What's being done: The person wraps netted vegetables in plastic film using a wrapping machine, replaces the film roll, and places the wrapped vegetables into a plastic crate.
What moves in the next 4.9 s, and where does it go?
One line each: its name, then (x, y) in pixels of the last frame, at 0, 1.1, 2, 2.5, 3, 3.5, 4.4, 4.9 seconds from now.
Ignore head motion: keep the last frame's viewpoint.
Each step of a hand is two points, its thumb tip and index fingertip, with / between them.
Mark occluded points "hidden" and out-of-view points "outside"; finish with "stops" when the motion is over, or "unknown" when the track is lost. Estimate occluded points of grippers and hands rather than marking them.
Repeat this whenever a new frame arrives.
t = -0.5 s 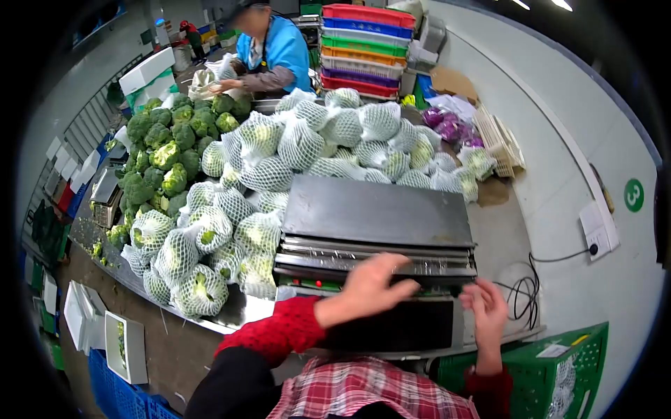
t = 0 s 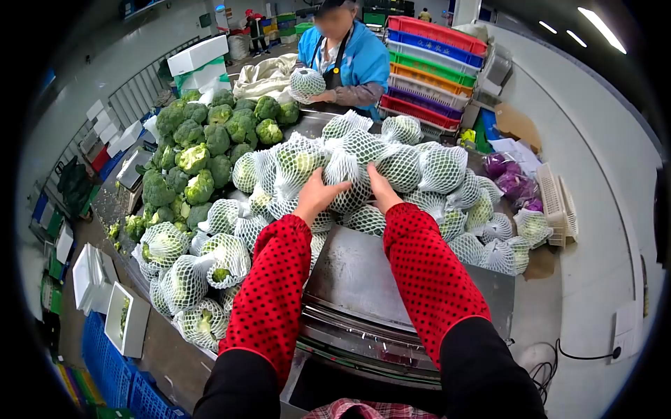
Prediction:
broccoli in white foam net: (347, 180) (423, 304) (419, 318) (383, 399) outside outside hidden hidden
clear plastic wrapping film: (388, 333) (404, 344) (404, 325) (388, 386) (412, 352) stops
left hand: (347, 184)/(321, 171) (343, 347)/(327, 354) (388, 326)/(408, 297) (330, 397)/(341, 400) (315, 415)/(314, 418) outside unknown
right hand: (369, 163)/(368, 173) (470, 368)/(468, 378) (463, 320)/(455, 298) outside/(419, 415) outside outside unknown

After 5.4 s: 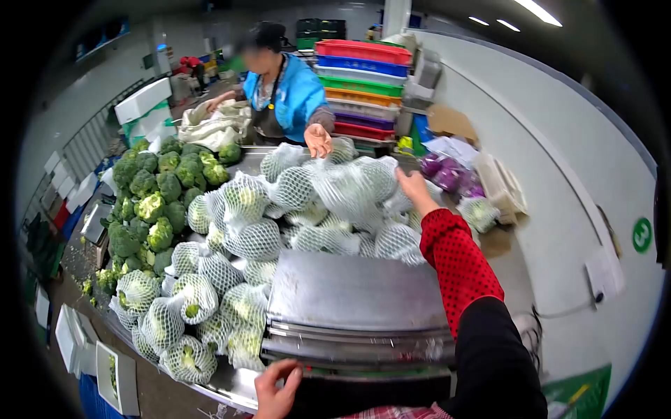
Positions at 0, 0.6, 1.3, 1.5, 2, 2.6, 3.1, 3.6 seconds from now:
broccoli in white foam net: (367, 182) (372, 190) (373, 289) (373, 289) (373, 289) (376, 306) (360, 390) outside
clear plastic wrapping film: (367, 351) (367, 351) (367, 351) (368, 343) (367, 293) (370, 314) (364, 374) (384, 336)
left hand: (300, 370)/(298, 362) (354, 237)/(348, 236) (333, 320)/(318, 304) (307, 339)/(287, 345) (311, 248)/(317, 255) (344, 317)/(352, 293) (301, 398)/(323, 399) outside
right hand: (394, 169)/(408, 174) (373, 186)/(386, 173) (422, 337)/(428, 322) (435, 345)/(448, 348) (435, 260)/(422, 256) (417, 317)/(412, 294) (421, 403)/(409, 398) outside

